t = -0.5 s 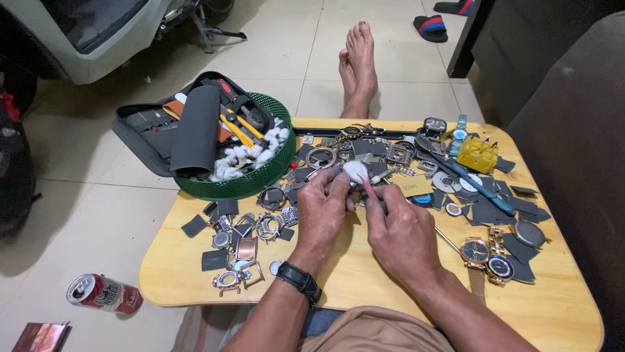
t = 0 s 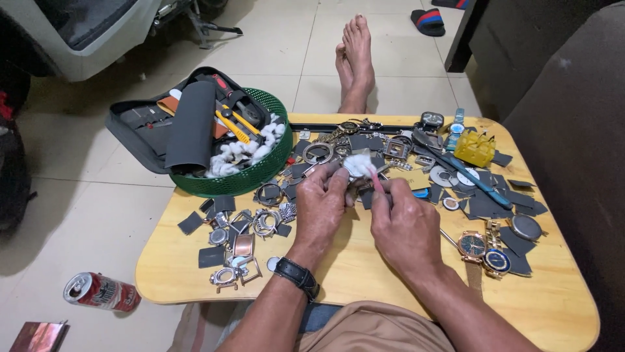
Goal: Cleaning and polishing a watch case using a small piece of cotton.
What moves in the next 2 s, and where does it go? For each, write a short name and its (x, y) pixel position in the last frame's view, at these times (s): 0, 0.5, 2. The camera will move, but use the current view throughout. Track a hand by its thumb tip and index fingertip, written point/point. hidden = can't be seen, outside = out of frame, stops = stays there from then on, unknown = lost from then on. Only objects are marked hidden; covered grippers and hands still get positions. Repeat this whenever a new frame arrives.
right hand: (381, 194)/(377, 194) (367, 195)/(367, 193) (372, 189)/(370, 190)

